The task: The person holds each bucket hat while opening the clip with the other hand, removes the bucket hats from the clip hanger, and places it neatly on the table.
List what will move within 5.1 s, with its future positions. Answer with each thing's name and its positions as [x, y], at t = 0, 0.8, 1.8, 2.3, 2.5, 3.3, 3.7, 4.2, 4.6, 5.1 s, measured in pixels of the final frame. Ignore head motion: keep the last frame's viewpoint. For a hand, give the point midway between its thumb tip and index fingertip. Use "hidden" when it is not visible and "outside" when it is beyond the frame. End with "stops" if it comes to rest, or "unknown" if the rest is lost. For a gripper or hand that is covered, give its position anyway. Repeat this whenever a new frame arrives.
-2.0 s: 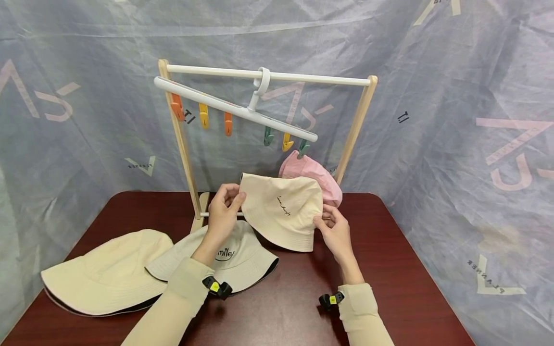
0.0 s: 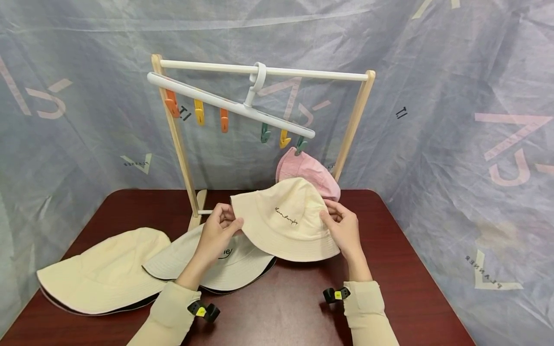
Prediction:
cream bucket hat with black script embroidery: [287, 219] [290, 223] [297, 235] [297, 238] [297, 240] [296, 245] stops
left hand: [241, 217] [242, 225] [253, 239] [252, 245] [252, 245] [249, 252] [250, 248] stops
right hand: [323, 206] [324, 206] [328, 212] [326, 213] [326, 214] [321, 217] stops

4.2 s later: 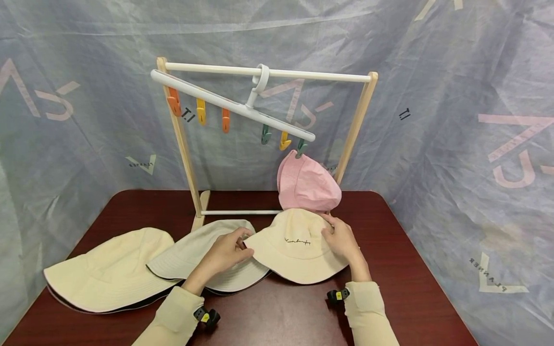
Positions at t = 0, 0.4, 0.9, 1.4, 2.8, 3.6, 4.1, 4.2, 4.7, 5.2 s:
left hand: [253, 244] [253, 245] [252, 247] [252, 249] [250, 249] [249, 244] [249, 238] [249, 237] [249, 231] [252, 223]
right hand: [324, 220] [323, 221] [324, 222] [323, 223] [323, 225] [324, 218] [326, 214] [326, 213] [325, 210] [325, 206]

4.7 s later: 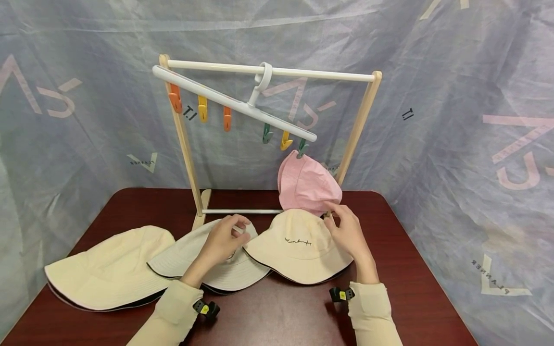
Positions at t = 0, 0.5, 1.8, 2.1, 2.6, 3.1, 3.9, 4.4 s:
left hand: [250, 230] [253, 222] [270, 184] [273, 177] [279, 170] [282, 167] [288, 164] [289, 164]
right hand: [326, 210] [326, 206] [331, 198] stops

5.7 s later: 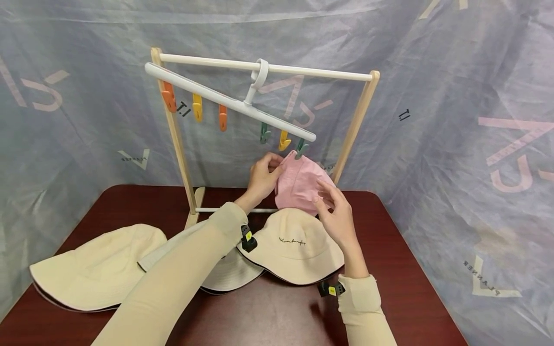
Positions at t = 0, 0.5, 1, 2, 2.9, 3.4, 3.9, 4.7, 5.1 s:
right hand: [317, 189] [316, 171] [314, 155] [306, 145] stops

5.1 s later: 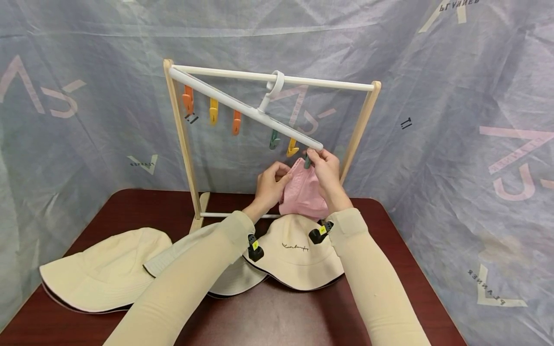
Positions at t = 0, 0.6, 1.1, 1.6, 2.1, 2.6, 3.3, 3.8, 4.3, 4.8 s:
right hand: [308, 149] [310, 148] [312, 148] [317, 146] [320, 143] [321, 141] stops

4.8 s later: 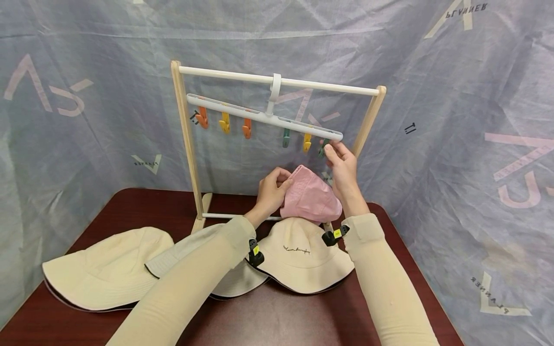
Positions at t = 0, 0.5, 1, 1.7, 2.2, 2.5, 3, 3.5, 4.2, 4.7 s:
left hand: [293, 178] [290, 177] [289, 176] [287, 174] [284, 173] [283, 172] [282, 171] [279, 172] [276, 174] [275, 175]
right hand: [326, 140] [326, 143] [331, 142] [332, 151] [339, 163] [343, 168] [352, 180] [350, 194] [338, 204] [329, 207]

